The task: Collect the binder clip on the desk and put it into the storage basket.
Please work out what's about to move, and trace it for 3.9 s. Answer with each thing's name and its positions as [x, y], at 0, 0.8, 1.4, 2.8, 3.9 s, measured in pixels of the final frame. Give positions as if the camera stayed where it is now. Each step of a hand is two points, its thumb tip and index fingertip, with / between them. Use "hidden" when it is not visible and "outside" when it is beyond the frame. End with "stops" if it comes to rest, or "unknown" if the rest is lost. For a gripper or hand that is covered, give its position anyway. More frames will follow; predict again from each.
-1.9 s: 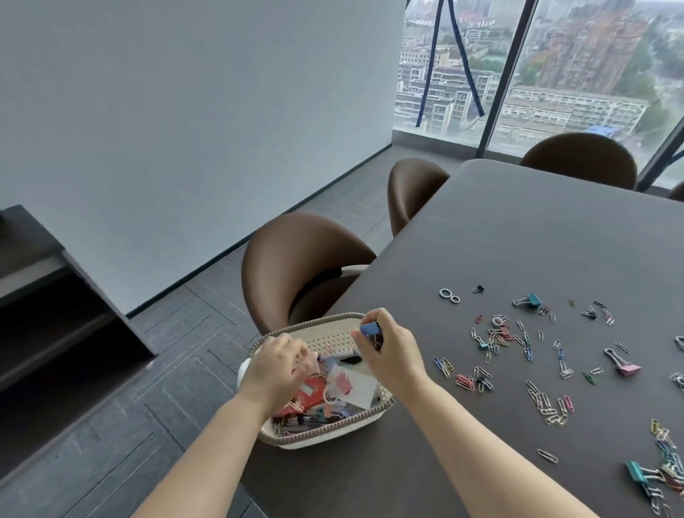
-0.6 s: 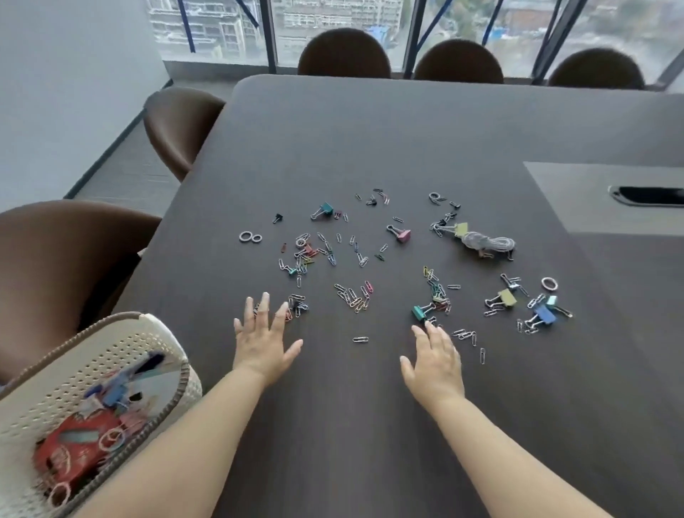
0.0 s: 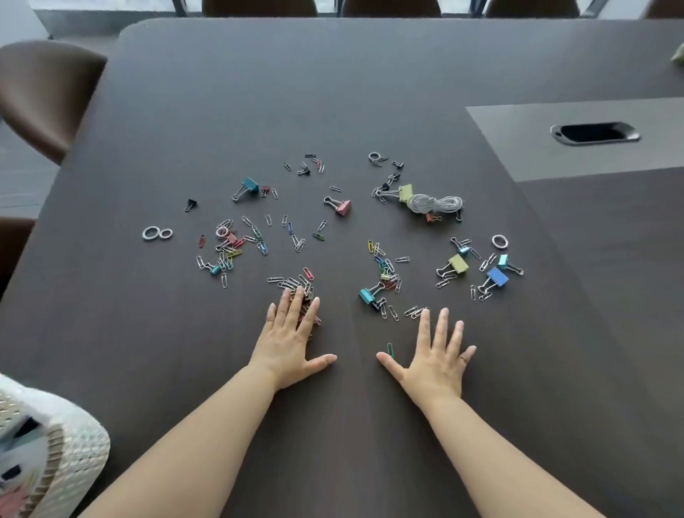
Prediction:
teal binder clip: [368, 296] [363, 254] [367, 256] outside outside
bunch of silver and red paper clips: [299, 286] [314, 254] [318, 260] hidden hidden
left hand: [338, 354]/[312, 294] [336, 251]/[313, 219] [329, 252]/[313, 262] outside [258, 328]/[252, 296]
right hand: [379, 350]/[431, 307] [354, 256]/[366, 224] [360, 253]/[372, 251] outside [330, 308]/[337, 271]

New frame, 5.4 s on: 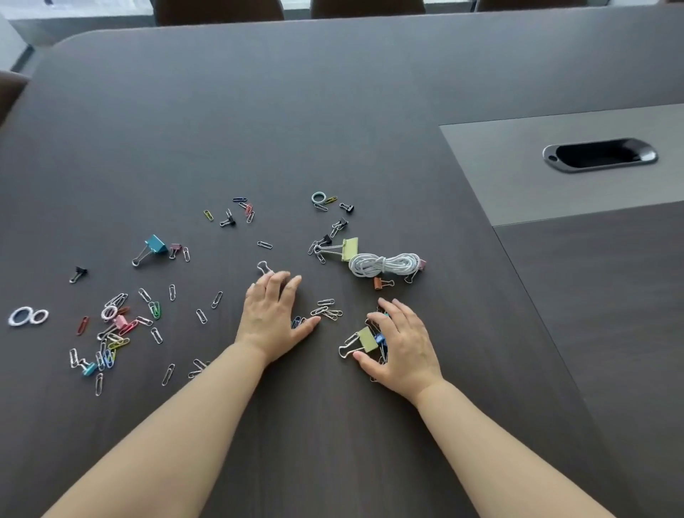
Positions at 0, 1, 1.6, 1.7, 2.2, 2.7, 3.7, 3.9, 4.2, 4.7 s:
yellow binder clip: [367, 340] [374, 331] [370, 370] [374, 380] [388, 401] [383, 403] outside outside outside outside
blue binder clip: hidden hidden [380, 378] [384, 389] [399, 414] [394, 418] outside outside outside hidden
left hand: [318, 314]/[295, 279] [301, 328]/[298, 332] [294, 405]/[288, 381] [278, 403]/[277, 401] [316, 400]/[296, 370] [290, 407]/[288, 387] outside outside outside outside
right hand: [354, 353]/[368, 314] [357, 336]/[374, 328] [346, 381]/[371, 370] [348, 395]/[374, 382] [361, 419]/[388, 416] [356, 426]/[382, 415] outside outside outside [204, 506]/[212, 511]

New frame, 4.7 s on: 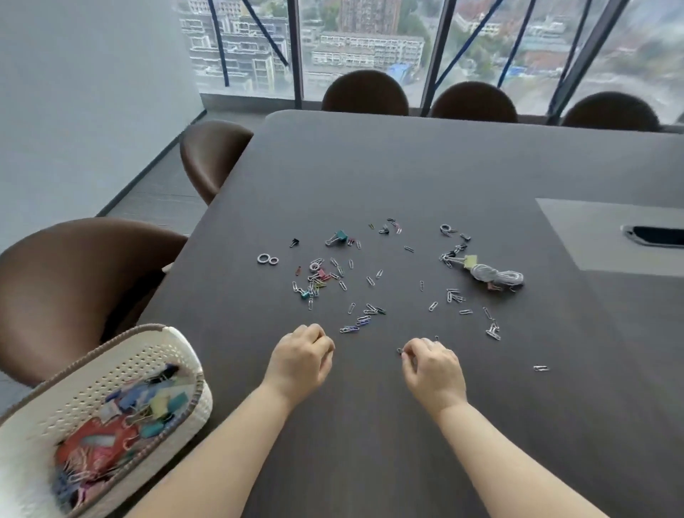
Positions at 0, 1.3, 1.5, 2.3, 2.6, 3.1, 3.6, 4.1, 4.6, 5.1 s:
yellow binder clip: [470, 262] [470, 262] [470, 262] [440, 278] [439, 281] [436, 297] [436, 304] [432, 311] [267, 296] [156, 409]
bunch of blue, green and silver paper clips: [362, 318] [385, 294] [388, 294] [379, 295] [375, 295] [382, 298] [384, 298] hidden hidden hidden
left hand: [330, 353]/[327, 360] [409, 291]/[389, 259] [412, 287]/[391, 260] [400, 276]/[392, 278] [390, 303]/[380, 287] [385, 292]/[374, 297] [389, 287]/[373, 300] [364, 299]/[348, 324] [161, 343]/[149, 370] [69, 433]/[72, 425]
right hand: [406, 359]/[407, 366] [440, 310]/[448, 276] [434, 292]/[453, 263] [424, 297]/[429, 280] [417, 311]/[434, 266] [422, 295]/[435, 282] [425, 295]/[433, 290] [419, 301]/[430, 303] [232, 298]/[247, 297] [100, 409]/[102, 374]

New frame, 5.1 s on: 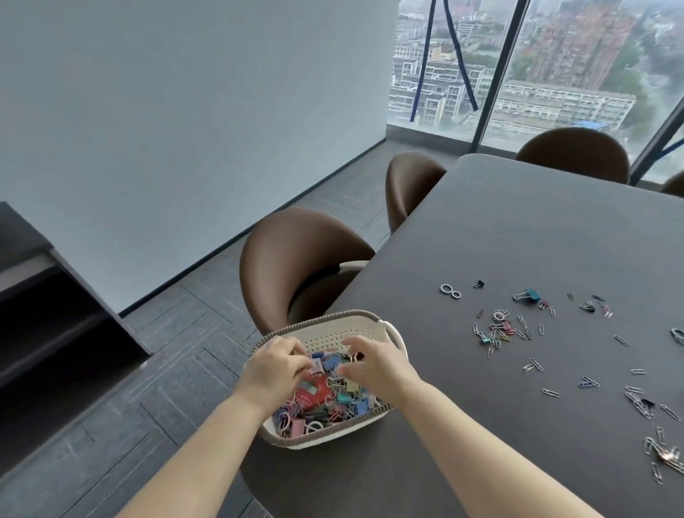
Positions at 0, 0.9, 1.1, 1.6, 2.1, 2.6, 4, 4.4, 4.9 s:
teal binder clip: [531, 296] [531, 296] [531, 296] [531, 296] [532, 293] [527, 317] hidden [290, 409] [290, 409]
bunch of assorted colorful clips: [499, 330] [499, 330] [499, 330] [517, 321] [528, 320] [532, 315] hidden hidden hidden
bunch of silver paper clips: [640, 403] [640, 403] [640, 403] [630, 403] [604, 352] [581, 315] [430, 345] hidden hidden
left hand: [309, 372]/[311, 366] [560, 407]/[551, 396] [554, 401]/[544, 372] [558, 366]/[540, 325] [557, 330]/[547, 288] [548, 311]/[534, 309] [367, 352]/[357, 352] [327, 359]/[314, 364] [323, 345]/[319, 344]
right hand: [338, 366]/[340, 338] [665, 454]/[667, 455] [662, 464]/outside [607, 396]/[655, 380] [583, 341]/[616, 318] [572, 315]/[576, 304] [423, 327]/[439, 343] [352, 328]/[363, 337] [375, 348]/[361, 343]

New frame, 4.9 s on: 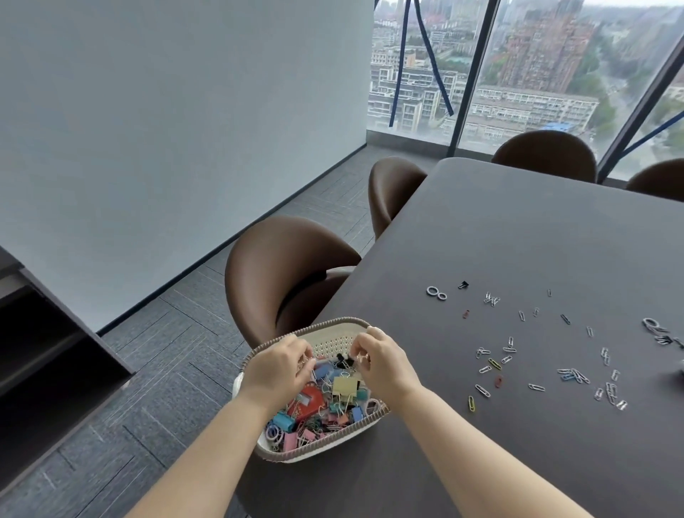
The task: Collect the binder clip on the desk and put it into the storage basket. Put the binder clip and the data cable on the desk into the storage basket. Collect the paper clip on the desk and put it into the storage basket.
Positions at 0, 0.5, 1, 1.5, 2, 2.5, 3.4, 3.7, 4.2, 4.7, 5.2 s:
coiled white data cable: outside outside outside outside [683, 394] [648, 374] [352, 354] [341, 394] [341, 394] hidden hidden
left hand: [314, 355]/[310, 354] [464, 359]/[456, 346] [533, 405]/[496, 361] [629, 400]/[612, 355] [621, 378]/[597, 378] [581, 349]/[548, 367] [290, 376]/[291, 376] [304, 371]/[303, 375] [485, 392]/[477, 393] [580, 417]/[565, 375] [615, 384]/[594, 351]
right hand: [366, 355]/[352, 351] [523, 373]/[527, 339] [635, 441]/[643, 412] outside outside [671, 388]/[673, 376] [360, 363]/[357, 335] [368, 367]/[361, 357] [552, 409]/[561, 384] [637, 449]/outside outside

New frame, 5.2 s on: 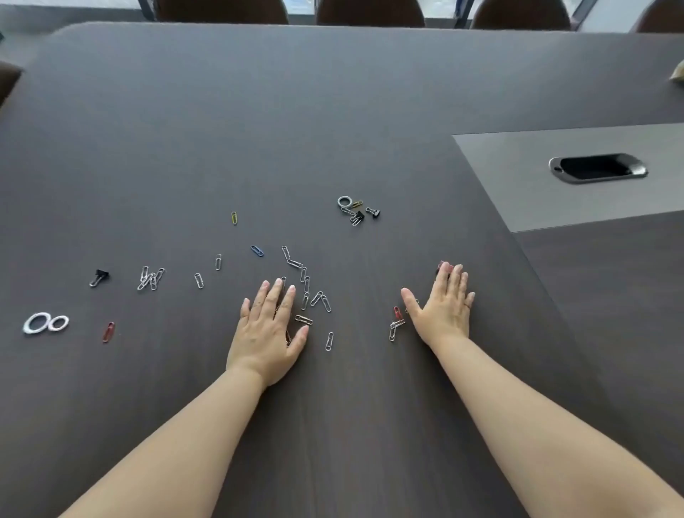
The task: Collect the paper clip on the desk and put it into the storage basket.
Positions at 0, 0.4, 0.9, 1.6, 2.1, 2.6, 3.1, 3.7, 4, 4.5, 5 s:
pink binder clip: [445, 267] [320, 288] [320, 288] [320, 288] [320, 288] [320, 288] [320, 288] [320, 288] [320, 288] [320, 288] hidden
mint green plastic ring: [344, 201] [344, 201] [326, 221] [319, 274] [319, 274] [319, 274] [319, 274] [319, 274] [319, 274] [319, 274] [268, 399]
left hand: [306, 327]/[289, 283] [296, 307]/[272, 274] [285, 295]/[269, 259] [246, 229]/[227, 200] [264, 314]/[262, 273] [104, 300]/[66, 274] [179, 344]/[190, 296] [232, 323]/[227, 282] [220, 398]/[219, 366] [201, 428]/[174, 365] [225, 455]/[217, 412]
right hand: [405, 289]/[450, 264] [348, 271]/[357, 244] [326, 236]/[323, 213] [331, 277]/[334, 249] [326, 279]/[333, 251] [244, 283]/[257, 241] [236, 318]/[237, 280] [301, 302]/[307, 269] [254, 352]/[247, 321] [328, 348]/[349, 304] [263, 431]/[262, 369]

